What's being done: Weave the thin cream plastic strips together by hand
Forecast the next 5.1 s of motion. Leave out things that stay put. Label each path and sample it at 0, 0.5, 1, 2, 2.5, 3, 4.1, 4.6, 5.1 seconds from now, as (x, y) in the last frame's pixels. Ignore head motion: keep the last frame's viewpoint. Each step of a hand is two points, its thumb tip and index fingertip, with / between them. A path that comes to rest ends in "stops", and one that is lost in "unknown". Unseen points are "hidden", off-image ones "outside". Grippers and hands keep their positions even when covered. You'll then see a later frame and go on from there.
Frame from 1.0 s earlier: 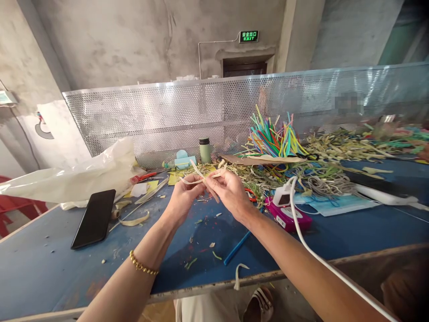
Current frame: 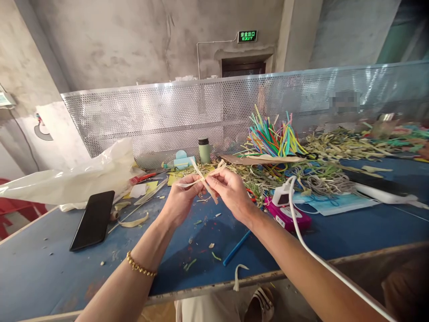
woven cream plastic strips: (203, 179) (203, 180) (202, 179) (201, 179) (210, 189) (208, 187) (203, 184) stops
left hand: (208, 182)/(207, 185) (209, 183)/(206, 187) (206, 182)/(204, 185) (204, 182)/(204, 185) (212, 193)/(214, 193) (213, 192)/(214, 190) (205, 183)/(203, 186) (204, 187)/(201, 188) (205, 190)/(202, 193)
right hand: (205, 177)/(208, 181) (207, 176)/(210, 182) (205, 175)/(208, 186) (205, 178)/(210, 190) (207, 181)/(212, 187) (207, 178)/(213, 183) (204, 184)/(207, 186) (203, 188)/(207, 193) (207, 191)/(208, 194)

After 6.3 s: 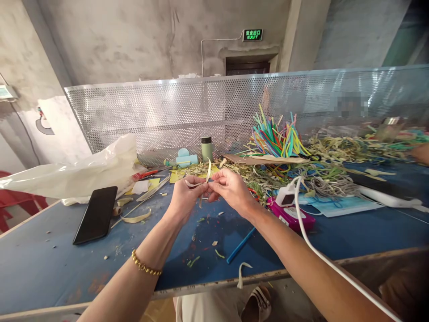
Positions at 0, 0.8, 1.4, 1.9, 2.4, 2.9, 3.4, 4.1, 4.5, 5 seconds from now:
left hand: (212, 184)/(207, 185) (212, 185)/(210, 190) (212, 185)/(210, 191) (213, 187)/(211, 188) (215, 189)/(216, 187) (218, 191)/(216, 195) (218, 187)/(212, 186) (213, 182)/(210, 182) stops
right hand: (208, 184)/(212, 182) (209, 185)/(211, 182) (209, 186)/(206, 183) (209, 183)/(208, 185) (209, 179)/(213, 184) (214, 179)/(216, 181) (215, 177)/(214, 180) (212, 180)/(205, 183) (212, 181)/(204, 183) (217, 181)/(205, 183)

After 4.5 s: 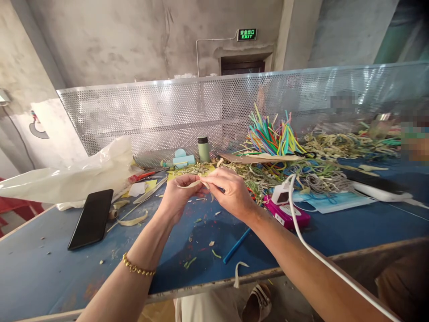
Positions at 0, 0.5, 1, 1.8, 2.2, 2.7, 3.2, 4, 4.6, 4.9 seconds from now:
right hand: (207, 182)/(200, 183) (212, 181)/(200, 183) (214, 182)/(200, 185) (208, 183)/(207, 187) (208, 185)/(207, 189) (208, 181)/(208, 186) (197, 193)/(197, 199) (196, 194)/(197, 199) (205, 183)/(208, 189) (203, 183)/(210, 190)

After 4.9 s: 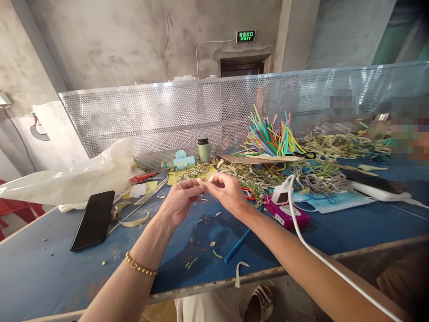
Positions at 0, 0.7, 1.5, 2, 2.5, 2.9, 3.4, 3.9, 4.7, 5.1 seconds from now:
right hand: (204, 184)/(210, 190) (205, 181)/(211, 189) (205, 185)/(207, 186) (211, 189)/(207, 189) (203, 188)/(205, 188) (202, 188)/(204, 192) (212, 185)/(211, 188) (215, 184)/(214, 188) (204, 187)/(204, 192) (207, 187)/(210, 190)

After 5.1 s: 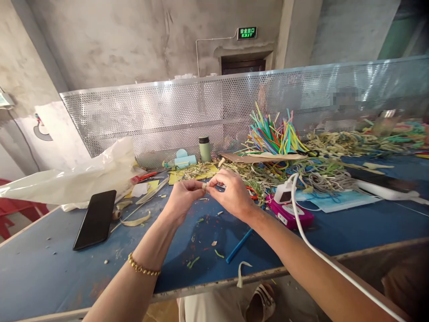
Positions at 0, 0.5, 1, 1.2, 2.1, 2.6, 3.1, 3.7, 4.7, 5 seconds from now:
woven cream plastic strips: (205, 187) (207, 191) (206, 189) (203, 186) (204, 186) (206, 186) (207, 191) (208, 198) (209, 191) (206, 187)
left hand: (208, 194)/(209, 190) (210, 195)/(211, 189) (211, 191)/(207, 191) (205, 188)/(201, 190) (206, 188)/(202, 190) (208, 190)/(207, 190) (211, 192)/(209, 193) (206, 199)/(208, 203) (213, 195)/(210, 194) (212, 193)/(209, 193)
right hand: (208, 186)/(211, 189) (207, 189)/(210, 191) (207, 188)/(209, 190) (213, 184)/(211, 184) (205, 185)/(208, 192) (209, 186)/(212, 195) (206, 186)/(210, 193) (210, 188)/(208, 193) (217, 166)/(213, 179) (204, 187)/(208, 188)

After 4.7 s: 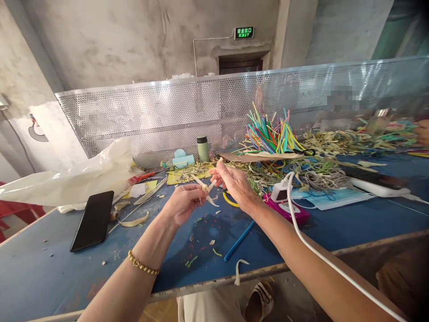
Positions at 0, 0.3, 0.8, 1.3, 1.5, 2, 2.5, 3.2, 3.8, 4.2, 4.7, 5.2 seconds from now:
woven cream plastic strips: (206, 191) (204, 187) (206, 190) (205, 190) (205, 189) (207, 189) (206, 188) (207, 184) (208, 186) (207, 187) (206, 185) (206, 182)
left hand: (211, 194)/(208, 194) (210, 192)/(207, 192) (210, 183)/(208, 188) (206, 182)/(199, 185) (204, 182)/(199, 184) (210, 187)/(205, 188) (208, 184)/(201, 185) (211, 187)/(207, 186) (213, 190)/(211, 194) (212, 191)/(209, 194) (213, 189)/(206, 185) (214, 188)/(207, 184)
right hand: (215, 165)/(211, 179) (202, 186)/(206, 188) (205, 188)/(210, 188) (206, 186)/(208, 186) (206, 185)/(207, 186) (209, 180)/(210, 180) (211, 189)/(212, 193) (210, 181)/(210, 185) (214, 177)/(214, 180) (213, 175)/(210, 176) (205, 190)/(208, 190) (206, 185)/(208, 185)

